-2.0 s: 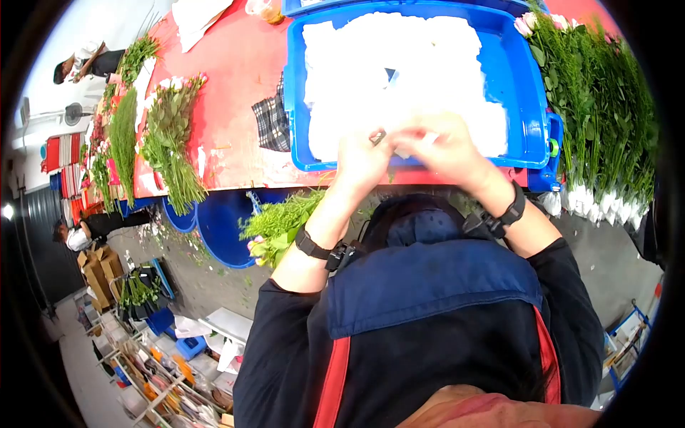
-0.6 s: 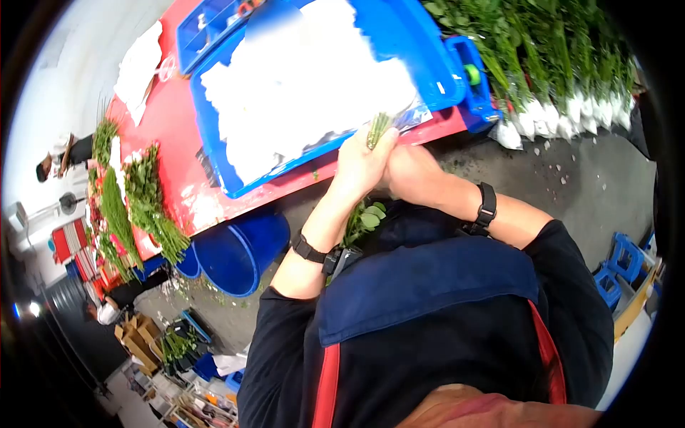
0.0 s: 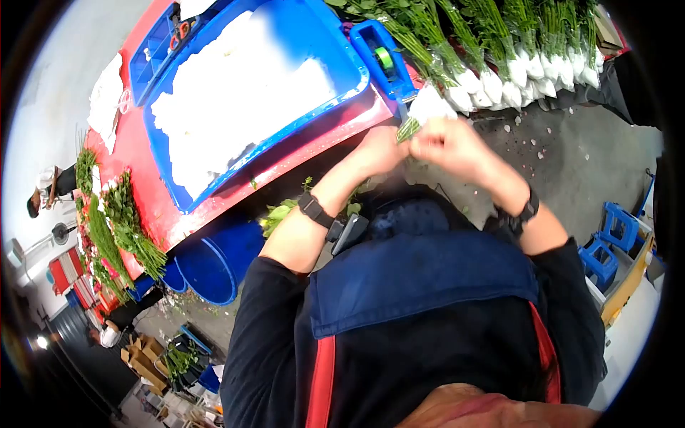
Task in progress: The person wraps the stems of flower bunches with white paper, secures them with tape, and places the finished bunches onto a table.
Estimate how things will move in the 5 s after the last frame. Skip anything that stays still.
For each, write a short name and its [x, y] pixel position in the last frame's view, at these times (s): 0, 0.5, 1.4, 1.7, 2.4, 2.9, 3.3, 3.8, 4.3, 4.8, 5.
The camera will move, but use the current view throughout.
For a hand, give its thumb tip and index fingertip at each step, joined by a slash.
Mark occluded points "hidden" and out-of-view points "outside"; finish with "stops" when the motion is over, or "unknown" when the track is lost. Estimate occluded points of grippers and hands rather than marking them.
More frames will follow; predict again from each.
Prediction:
bunch of pink roses with greenery: [326, 198] [317, 210] [267, 252] [299, 249] [268, 255] [212, 56] hidden hidden hidden hidden hidden
clear plastic bag: [428, 107] [462, 127] [381, 140] [323, 125] [338, 119] [544, 66] [624, 70] hidden hidden hidden hidden
left hand: [412, 144]/[404, 149] [434, 169]/[418, 170] [353, 187]/[342, 195] [329, 186]/[320, 194] [332, 169]/[321, 176] [439, 112]/[449, 73] [511, 102]/[550, 80] [307, 183]/[298, 157] [246, 179]/[235, 165] [218, 201]/[214, 195] [209, 190]/[204, 186]
right hand: [417, 147]/[419, 144] [423, 119]/[415, 109] [355, 136]/[342, 134] [355, 126]/[340, 106] [345, 172]/[349, 178] [444, 130]/[445, 119] unknown

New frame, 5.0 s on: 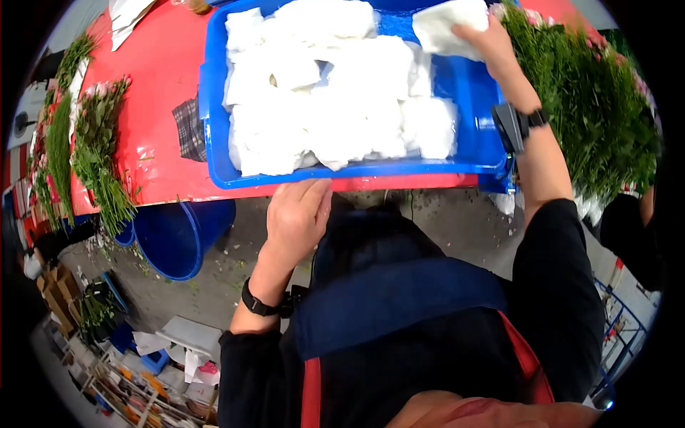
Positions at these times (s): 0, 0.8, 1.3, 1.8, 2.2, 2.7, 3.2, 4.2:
bunch of pink roses with greenery: hidden [87, 190] [88, 170] [79, 173] [60, 238] [130, 327] [334, 313] [480, 227]
white paper wrap: hidden hidden hidden hidden hidden hidden [473, 145] [490, 109]
left hand: [328, 192]/[327, 184] [266, 209]/[262, 200] [117, 182]/[104, 192] [108, 155]/[110, 154] [141, 183]/[146, 182] [200, 241]/[204, 229] [363, 246]/[352, 222] [423, 165]/[414, 167]
right hand: [455, 30]/[458, 20] [454, 143]/[460, 137] [473, 132]/[479, 123] [235, 123]/[230, 110] [177, 202]/[175, 186] [274, 255]/[268, 231] [390, 249]/[373, 221] [518, 105]/[503, 96]

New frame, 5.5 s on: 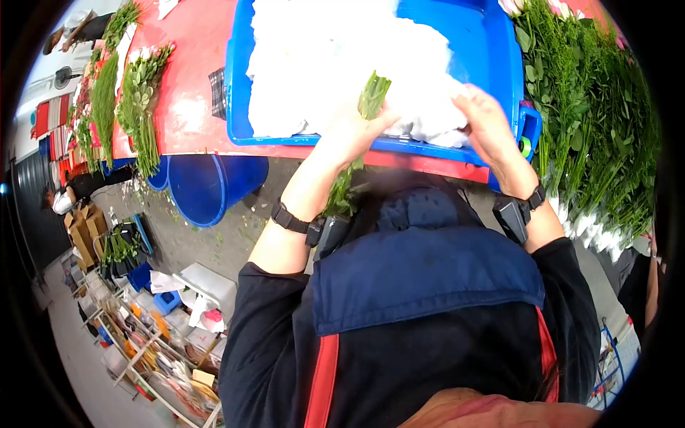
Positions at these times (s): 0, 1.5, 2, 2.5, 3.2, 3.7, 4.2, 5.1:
bunch of pink roses with greenery: [345, 184] [269, 178] [283, 176] [230, 184] [265, 186] [320, 207] [351, 221] [404, 244]
white paper wrap: [439, 107] [304, 88] [296, 106] [284, 110] [258, 90] [367, 122] [493, 201] [537, 270]
clear plastic bag: hidden [347, 79] [314, 110] [284, 124] [258, 117] [362, 137] [484, 200] [533, 269]
left hand: [399, 112]/[388, 111] [305, 102]/[306, 102] [287, 121]/[294, 122] [281, 123]/[278, 122] [248, 128]/[260, 123] [358, 177]/[354, 143] [462, 221]/[450, 216] [503, 279]/[492, 271]
right hand: [447, 93]/[438, 92] [346, 65]/[353, 56] [334, 90]/[332, 84] [261, 125]/[263, 120] [248, 170]/[254, 167] [367, 165]/[368, 163] [526, 204]/[526, 204] [518, 225]/[523, 223]

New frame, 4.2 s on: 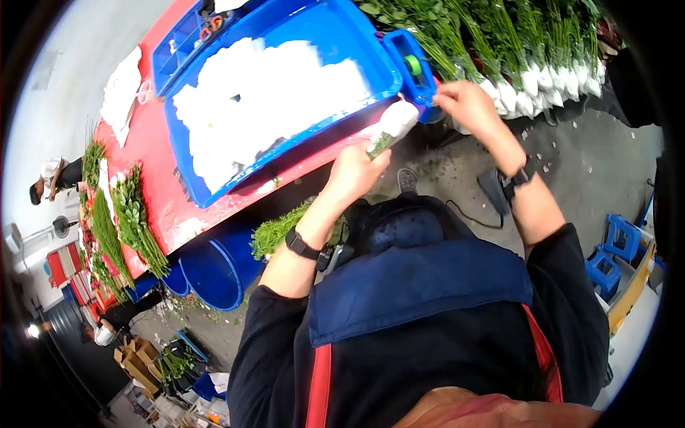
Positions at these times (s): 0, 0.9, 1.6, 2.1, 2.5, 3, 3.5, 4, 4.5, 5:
bunch of pink roses with greenery: [305, 219] [349, 208] [289, 240] [352, 251] [286, 232] [261, 122] hidden outside hidden hidden
white paper wrap: [398, 118] [493, 140] [418, 144] [417, 151] [407, 136] [555, 90] [626, 79] hidden hidden hidden
clear plastic bag: [394, 124] [489, 143] [414, 149] [420, 159] [403, 142] [553, 91] [624, 76] hidden hidden hidden
left hand: [386, 154]/[377, 160] [464, 175]/[449, 177] [391, 185]/[374, 183] [405, 202]/[394, 213] [382, 159]/[370, 161] [449, 144]/[448, 142] [482, 112]/[505, 85] [261, 222]/[247, 214] [150, 243]/[145, 246] [154, 243]/[151, 249]
right hand: [436, 99]/[441, 100] [450, 123]/[450, 116] [370, 129]/[365, 142] [416, 165]/[404, 161] [407, 157]/[402, 168] [461, 168]/[456, 150] [612, 76]/[616, 75] [581, 60]/[589, 50] [446, 21]/[444, 1] [230, 89]/[221, 79]

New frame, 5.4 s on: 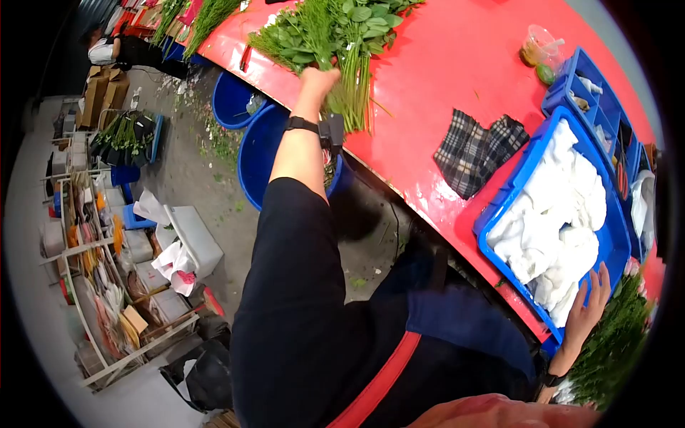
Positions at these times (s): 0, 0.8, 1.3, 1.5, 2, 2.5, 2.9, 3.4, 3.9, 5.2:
bunch of pink roses with greenery: [316, 43] [324, 290] [407, 425] [392, 412] [394, 406] [415, 405] [445, 406] [440, 383] outside [565, 397]
left hand: [336, 71]/[321, 76] [339, 200]/[322, 201] [406, 309]/[396, 305] [392, 310]/[378, 301] [391, 301]/[384, 298] [409, 294]/[407, 296] [430, 293]/[429, 305] [428, 278]/[422, 281] [407, 278]/[395, 280] [513, 338]/[504, 333]
right hand: [589, 283]/[594, 269] [440, 300]/[445, 292] [443, 345]/[437, 347] [471, 355]/[469, 347] [463, 375]/[465, 362] [476, 358]/[478, 352] [475, 345]/[473, 343] [479, 352]/[483, 347] [455, 354]/[459, 351] [556, 331]/[564, 322]

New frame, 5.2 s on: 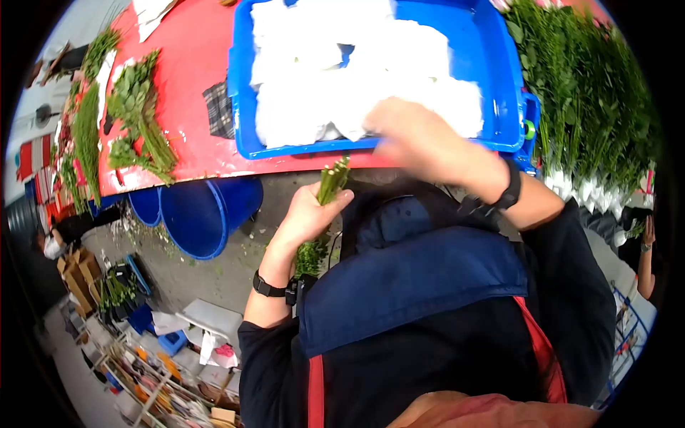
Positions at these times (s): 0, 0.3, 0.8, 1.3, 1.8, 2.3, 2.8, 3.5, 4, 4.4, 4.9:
bunch of pink roses with greenery: [319, 227] [354, 208] [396, 178] [396, 179] [410, 194] [421, 183] [274, 194] [245, 206] [292, 207] [248, 211] [229, 193]
white paper wrap: [458, 105] [466, 101] [486, 102] [482, 89] [463, 90] [463, 85] [344, 66] [293, 92] [293, 105] [263, 117] [203, 108]
clear plastic bag: hidden hidden hidden hidden hidden hidden hidden [372, 103] [352, 108] [320, 115] [251, 126]
left hand: [351, 199]/[341, 201] [396, 154]/[387, 165] [446, 121]/[438, 118] [442, 114]/[425, 129] [451, 126]/[447, 130] [431, 103]/[440, 112] [349, 93]/[343, 96] [309, 113]/[299, 121] [311, 130]/[317, 132] [290, 130]/[294, 135] [223, 103]/[226, 99]
right hand: [382, 143]/[371, 124] [461, 124]/[464, 120] [502, 90]/[484, 81] [490, 87]/[481, 71] [445, 112]/[431, 80] [429, 96]/[418, 101] [397, 5]/[394, 11] [380, 88]/[381, 87] [357, 95]/[359, 91] [330, 85]/[328, 88] [277, 126]/[271, 122]

